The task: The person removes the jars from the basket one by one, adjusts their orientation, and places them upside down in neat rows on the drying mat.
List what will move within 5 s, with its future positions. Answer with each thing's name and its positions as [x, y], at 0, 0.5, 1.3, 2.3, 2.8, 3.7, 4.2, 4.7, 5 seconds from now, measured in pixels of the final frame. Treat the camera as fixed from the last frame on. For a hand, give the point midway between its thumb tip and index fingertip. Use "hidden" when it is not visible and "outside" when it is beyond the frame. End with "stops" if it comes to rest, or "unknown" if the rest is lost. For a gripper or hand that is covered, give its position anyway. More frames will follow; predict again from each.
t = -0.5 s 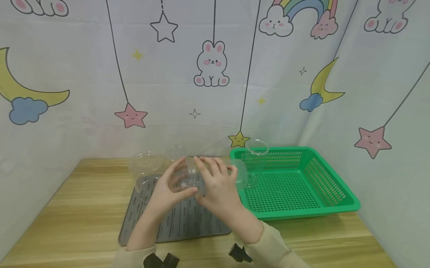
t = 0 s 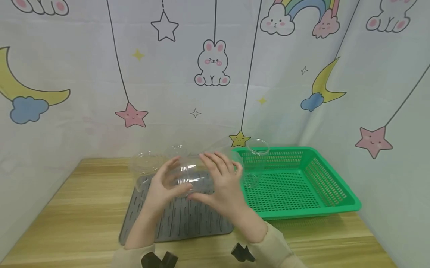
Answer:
wide clear plastic jar: [207, 171] [196, 155] [203, 162] [210, 160] [221, 154] [214, 164] [210, 172] [208, 173] [207, 173]
left hand: [183, 169] [168, 161] [175, 163] [164, 161] [115, 160] [121, 189] [123, 194] stops
right hand: [191, 176] [225, 152] [217, 157] [223, 154] [232, 147] [212, 159] [209, 166] stops

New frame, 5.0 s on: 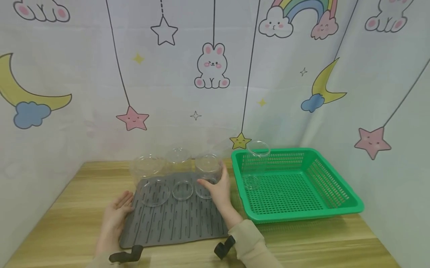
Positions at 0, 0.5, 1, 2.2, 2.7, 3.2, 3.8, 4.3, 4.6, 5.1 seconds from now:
right hand: [207, 168] [207, 168] [210, 166] [271, 149] unknown

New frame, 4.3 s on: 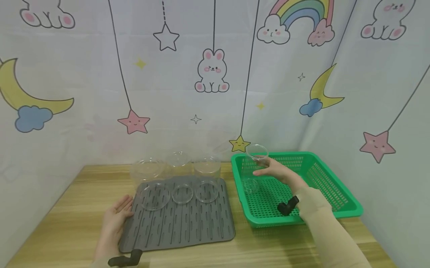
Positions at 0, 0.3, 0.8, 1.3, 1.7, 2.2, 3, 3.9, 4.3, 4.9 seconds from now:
tall clear plastic jar: [254, 169] [254, 168] [256, 162] [263, 151] [254, 143] [216, 160] [211, 177] [196, 170] [189, 169] [194, 171]
left hand: [128, 202] [128, 202] [123, 200] [112, 182] [125, 171] [160, 170] [179, 176] [163, 175] [155, 173] [162, 174]
right hand: [249, 164] [250, 164] [253, 157] [259, 147] [246, 144] [212, 160] [194, 179] [215, 169] [227, 162] [215, 166]

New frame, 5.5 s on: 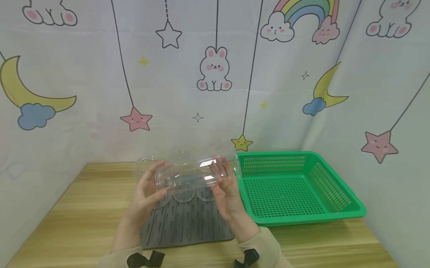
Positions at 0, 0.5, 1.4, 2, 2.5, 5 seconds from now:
tall clear plastic jar: [198, 172] [194, 176] [171, 190] [154, 203] [151, 207] [142, 208]
left hand: [164, 174] [135, 169] [125, 193] [128, 198] [130, 200] [124, 196]
right hand: [215, 165] [209, 167] [172, 178] [153, 191] [147, 193] [154, 189]

